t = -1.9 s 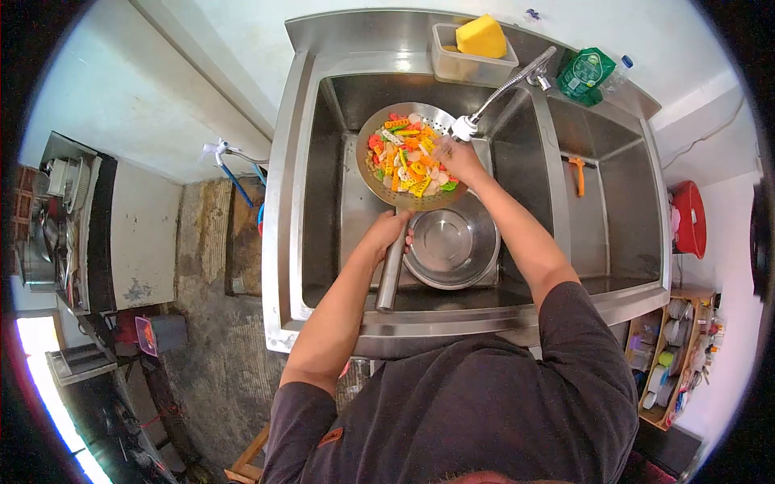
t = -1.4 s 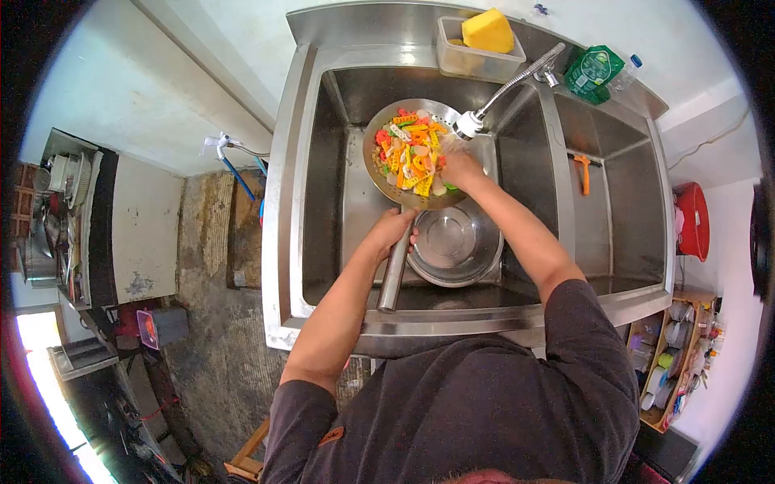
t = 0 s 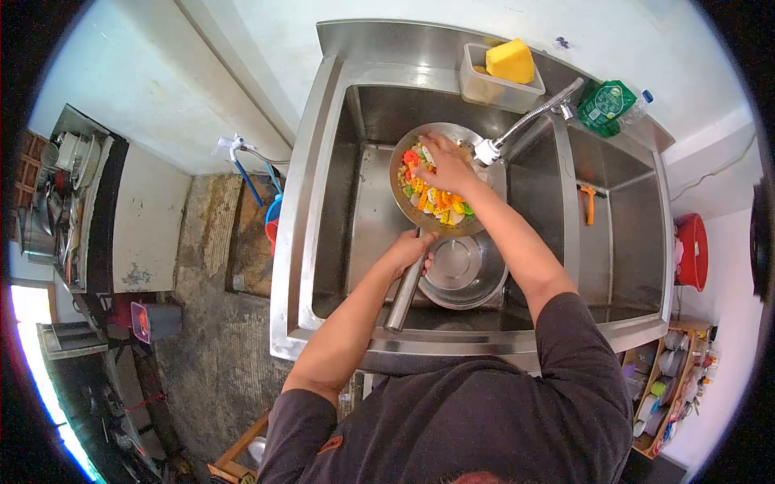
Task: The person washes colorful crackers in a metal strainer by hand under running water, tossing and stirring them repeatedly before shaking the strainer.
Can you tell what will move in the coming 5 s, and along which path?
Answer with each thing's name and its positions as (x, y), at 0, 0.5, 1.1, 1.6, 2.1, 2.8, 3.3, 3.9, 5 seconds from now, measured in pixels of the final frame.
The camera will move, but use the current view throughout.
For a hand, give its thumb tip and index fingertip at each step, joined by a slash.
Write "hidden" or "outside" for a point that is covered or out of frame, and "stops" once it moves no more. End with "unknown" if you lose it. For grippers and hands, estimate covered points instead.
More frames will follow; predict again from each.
right hand: (416, 170)/(425, 140) (420, 197)/(413, 176) (433, 198)/(436, 164) (437, 175)/(439, 153) (448, 166)/(445, 156) (450, 183)/(444, 162) (454, 199)/(464, 163) (443, 180)/(459, 150) (444, 188)/(445, 156)

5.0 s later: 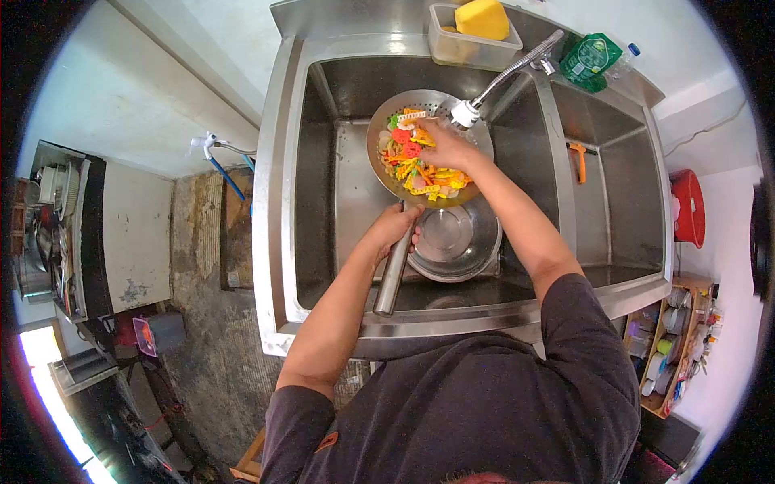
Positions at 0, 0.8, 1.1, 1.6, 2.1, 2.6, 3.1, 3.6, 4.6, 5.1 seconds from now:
right hand: (422, 156)/(421, 123) (424, 121)/(432, 120) (434, 113)/(429, 123) (442, 107)/(435, 113) (440, 100)/(442, 113) (435, 159)/(439, 131) (432, 152)/(429, 124) (437, 158)/(430, 130) (429, 137)/(429, 129) (418, 154)/(415, 128)

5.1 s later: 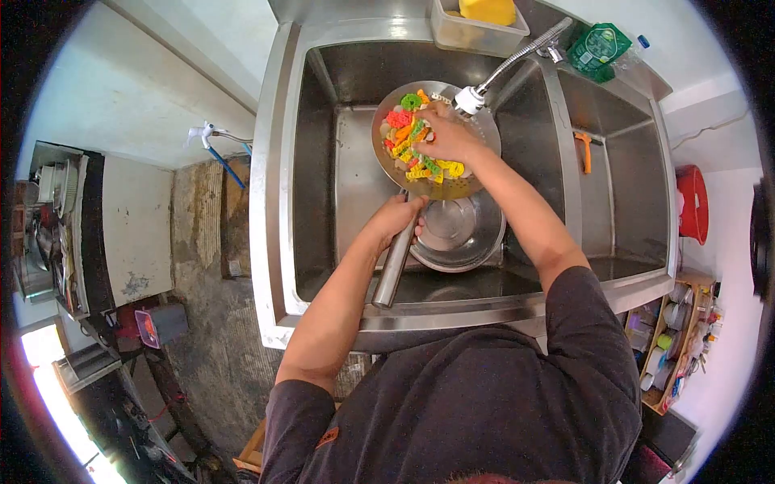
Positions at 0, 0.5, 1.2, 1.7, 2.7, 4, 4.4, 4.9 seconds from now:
colorful crackers: (423, 138) (428, 139) (434, 150) (438, 150) (445, 148) (435, 142) (428, 140) (418, 137)
right hand: (421, 142)/(418, 114) (418, 129)/(429, 103) (430, 126)/(432, 119) (429, 133)/(426, 120) (441, 146)/(432, 135) (478, 128)/(472, 96) (434, 160)/(452, 121) (433, 155)/(436, 124)

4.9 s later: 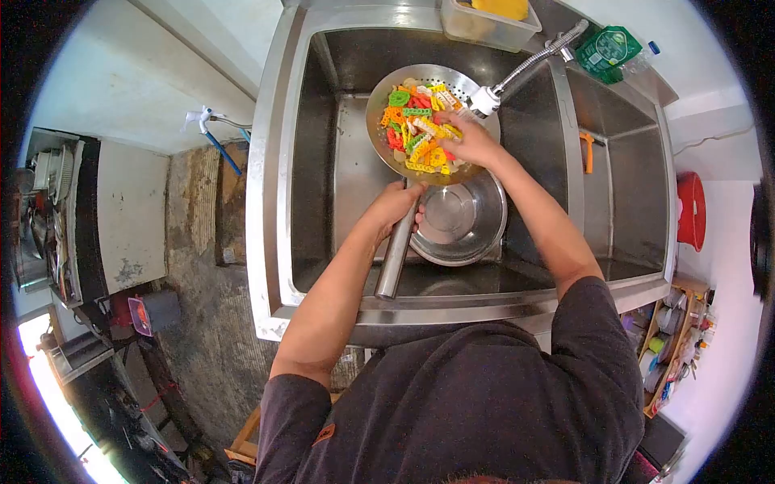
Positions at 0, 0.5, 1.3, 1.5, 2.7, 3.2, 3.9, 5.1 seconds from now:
long-handled metal strainer: (431, 126) (437, 130) (440, 132) (435, 130) (442, 134) (438, 132) (439, 131) (456, 143)
colorful crackers: (423, 127) (425, 128) (431, 127) (425, 127) (432, 133) (432, 130) (431, 129) (456, 151)
left hand: (425, 184)/(422, 193) (430, 188)/(424, 195) (429, 188)/(424, 196) (428, 187)/(424, 195) (431, 190)/(424, 200) (428, 188)/(423, 196) (429, 188)/(425, 198) (438, 197)/(429, 203)
right hand: (437, 146)/(441, 114) (440, 144)/(448, 111) (430, 146)/(438, 118) (431, 153)/(436, 124) (447, 133)/(440, 113) (452, 124)/(449, 105) (456, 144)/(443, 123) (438, 132)/(432, 118)

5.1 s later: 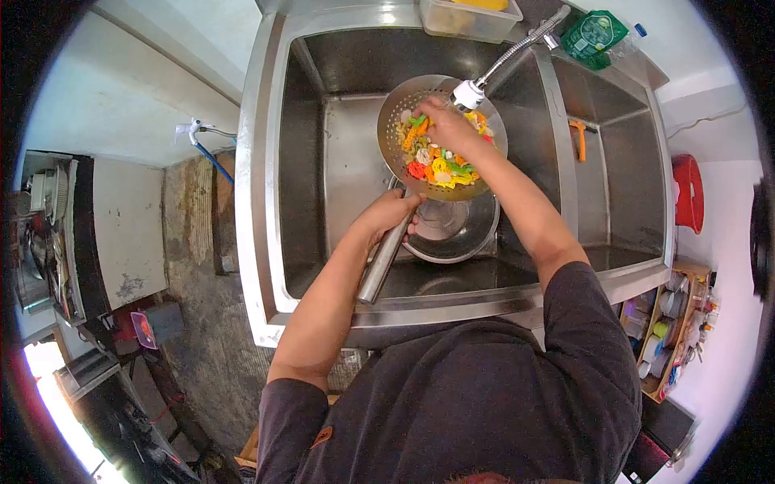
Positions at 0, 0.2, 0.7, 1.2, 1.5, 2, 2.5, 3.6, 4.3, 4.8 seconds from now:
long-handled metal strainer: (441, 139) (441, 139) (441, 139) (443, 139) (443, 139) (442, 138) (442, 138) (430, 133) (428, 130) (420, 125)
colorful crackers: (442, 148) (442, 147) (450, 143) (454, 142) (454, 142) (454, 139) (450, 141) (429, 137) (433, 134) (424, 128)
right hand: (423, 129)/(416, 116) (431, 114)/(425, 108) (406, 153)/(403, 135) (412, 138)/(408, 123) (417, 139)/(413, 124) (426, 140)/(420, 126) (416, 134)/(411, 120) (444, 134)/(441, 110) (436, 135)/(432, 113) (474, 130)/(465, 117)

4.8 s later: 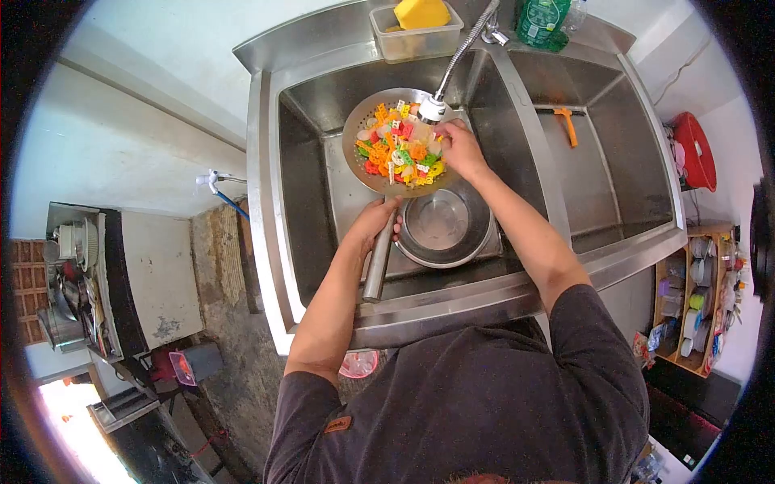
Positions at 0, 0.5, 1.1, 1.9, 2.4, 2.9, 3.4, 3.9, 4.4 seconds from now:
stainless steel bowl: (442, 219) (442, 219) (443, 211) (416, 149) hidden hidden hidden hidden hidden
left hand: (401, 197)/(401, 207) (399, 203)/(399, 214) (393, 206)/(389, 218) (397, 197)/(393, 207) (380, 182)/(359, 181) (332, 170)/(329, 179) (375, 200)/(356, 199) (368, 189)/(352, 189) (359, 184)/(346, 188)
right hand: (445, 137)/(435, 128) (445, 135)/(442, 123) (478, 174)/(478, 168) (461, 132)/(466, 128) (402, 170)/(404, 143) (393, 168)/(397, 136) (380, 174)/(376, 144) (398, 154)/(399, 134) (407, 166)/(406, 146)

